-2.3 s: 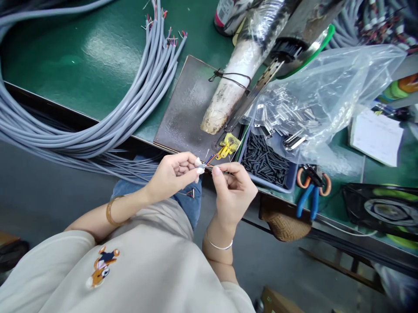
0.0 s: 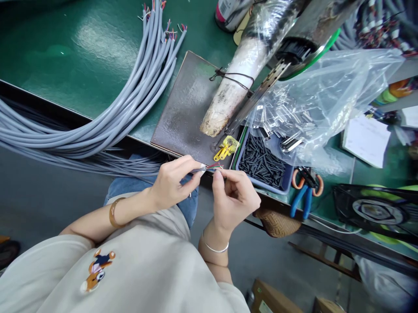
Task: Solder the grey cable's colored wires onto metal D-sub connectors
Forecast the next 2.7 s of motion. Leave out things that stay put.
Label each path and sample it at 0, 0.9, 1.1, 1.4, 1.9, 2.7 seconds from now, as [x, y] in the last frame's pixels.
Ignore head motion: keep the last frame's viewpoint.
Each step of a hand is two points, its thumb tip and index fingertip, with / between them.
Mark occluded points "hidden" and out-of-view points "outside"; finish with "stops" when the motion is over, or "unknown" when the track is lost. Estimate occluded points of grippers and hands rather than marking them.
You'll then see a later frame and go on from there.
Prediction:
left hand: [201, 171]/[203, 173] [210, 180]/[203, 177] [208, 173]/[205, 172] [211, 169]/[203, 177] [201, 165]/[193, 177] [210, 176]/[196, 180]
right hand: [214, 172]/[211, 173] [212, 171]/[211, 173] [214, 173]/[213, 173] [236, 175]/[231, 172] [208, 172]/[206, 173] [204, 171]/[204, 172]

